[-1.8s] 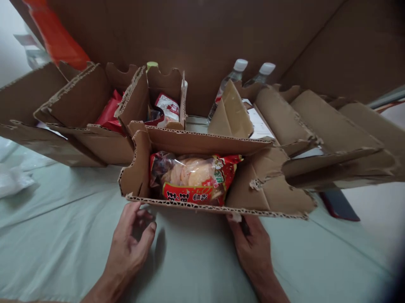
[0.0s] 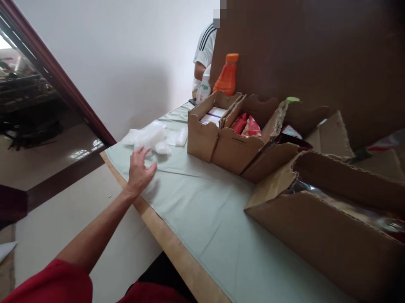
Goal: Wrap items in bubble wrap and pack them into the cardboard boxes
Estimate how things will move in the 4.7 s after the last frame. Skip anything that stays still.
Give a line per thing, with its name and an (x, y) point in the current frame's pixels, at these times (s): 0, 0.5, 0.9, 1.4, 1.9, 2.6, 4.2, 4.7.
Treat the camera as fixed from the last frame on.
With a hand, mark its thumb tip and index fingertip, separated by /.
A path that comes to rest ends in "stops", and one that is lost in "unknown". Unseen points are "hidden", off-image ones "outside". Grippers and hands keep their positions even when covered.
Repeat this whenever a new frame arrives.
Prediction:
long bubble wrap strip: (152, 135) (158, 134) (211, 171) (234, 230) (274, 274) (251, 273) outside outside
short bubble wrap sheet: (144, 139) (153, 142) (173, 199) (208, 275) (169, 169) (156, 146) stops
left hand: (154, 161)/(152, 148) (150, 132)/(148, 129) (177, 180)/(173, 177) (225, 244)/(216, 212) (158, 159)/(165, 148) (195, 219)/(196, 199) (227, 251)/(221, 245) (225, 227)/(231, 204)

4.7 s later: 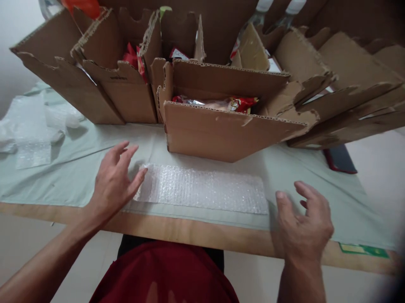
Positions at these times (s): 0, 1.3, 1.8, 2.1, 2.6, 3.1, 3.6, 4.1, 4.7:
long bubble wrap strip: (201, 189) (201, 193) (158, 198) (150, 195) (143, 172) (145, 172) (140, 176) (141, 176) (145, 178)
left hand: (149, 171)/(146, 148) (144, 183)/(143, 183) (131, 133)/(138, 123) (134, 160)/(146, 151) (132, 210)/(135, 189) (134, 202)/(124, 176) (133, 217)/(137, 208) (132, 202)/(134, 192) (132, 195)/(134, 185)
right hand: (273, 191)/(285, 179) (255, 188)/(254, 189) unknown

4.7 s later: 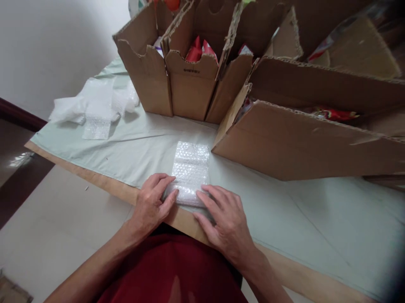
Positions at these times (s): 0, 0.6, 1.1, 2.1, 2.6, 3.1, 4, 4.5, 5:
cardboard box with rice cracker bag: (307, 126) (307, 126) (307, 126) (307, 126) (308, 141) (310, 134) (318, 124) (285, 180) (342, 210)
long bubble wrap strip: (190, 175) (192, 179) (187, 195) (233, 233) (293, 186) outside outside stops
left hand: (174, 188)/(176, 179) (178, 182)/(179, 171) (183, 198)/(166, 171) (225, 246)/(243, 215) (257, 145)/(275, 150) (253, 140)/(279, 141) (228, 147)/(223, 89) (208, 193)/(207, 187) (227, 204)/(221, 188)
right hand: (199, 204)/(195, 192) (197, 202)/(194, 190) (201, 207)/(195, 197) (254, 237)/(250, 228) unknown

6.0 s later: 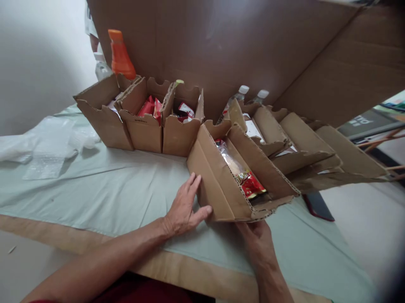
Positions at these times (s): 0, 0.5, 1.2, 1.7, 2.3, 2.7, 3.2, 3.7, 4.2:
cardboard box with rice cracker bag: (234, 175) (232, 167) (221, 143) (220, 131) (217, 117) stops
cardboard box with dark red and white pouches: (184, 120) (184, 120) (184, 120) (184, 120) (184, 120) (182, 118) (188, 179) (227, 223) (223, 167)
left hand: (209, 209)/(200, 176) (204, 214)/(201, 174) (190, 182)/(187, 162) (196, 189)/(192, 164) (193, 182)/(186, 163) (188, 178)/(183, 163) (134, 198)/(125, 183) (164, 222)/(164, 198) (178, 192)/(177, 171)
right hand: (236, 212)/(235, 204) (224, 208)/(228, 206) (211, 195)/(207, 195) (201, 174)/(205, 154) (194, 166)/(190, 153) (190, 132)/(188, 117) (222, 224)/(216, 222) (252, 272)/(253, 247) (231, 194)/(235, 189)

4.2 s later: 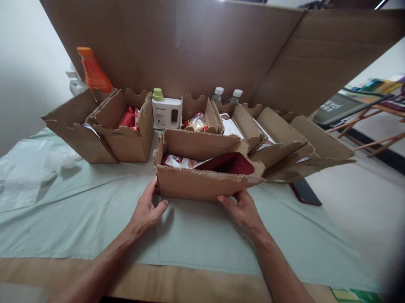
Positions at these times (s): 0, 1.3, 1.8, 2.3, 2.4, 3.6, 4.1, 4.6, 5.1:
short bubble wrap sheet: (25, 175) (25, 175) (16, 166) (93, 213) (114, 208) (180, 236) (177, 234) (184, 234) (171, 239)
left hand: (165, 200)/(164, 178) (142, 216)/(149, 199) (55, 190)/(44, 181) (127, 230)/(130, 219) (156, 236)/(155, 214) (140, 231)/(143, 205) (165, 246)/(173, 221) (152, 222)/(157, 209) (142, 264)/(147, 228)

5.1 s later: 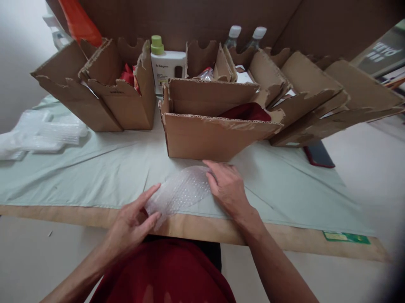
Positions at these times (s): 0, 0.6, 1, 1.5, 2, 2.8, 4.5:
short bubble wrap sheet: (180, 192) (175, 193) (179, 193) (180, 192) (181, 188) (180, 190) (259, 72)
left hand: (156, 211)/(158, 185) (174, 243)/(183, 213) (164, 212)/(169, 191) (167, 207)/(170, 191) (165, 203)/(173, 196) (170, 195)/(175, 189) (176, 140)/(187, 137)
right hand: (209, 172)/(200, 163) (196, 238)/(185, 215) (191, 214)/(183, 214) (187, 229)/(181, 220) (191, 209)/(185, 204) (196, 203)/(191, 196) (277, 102)/(267, 98)

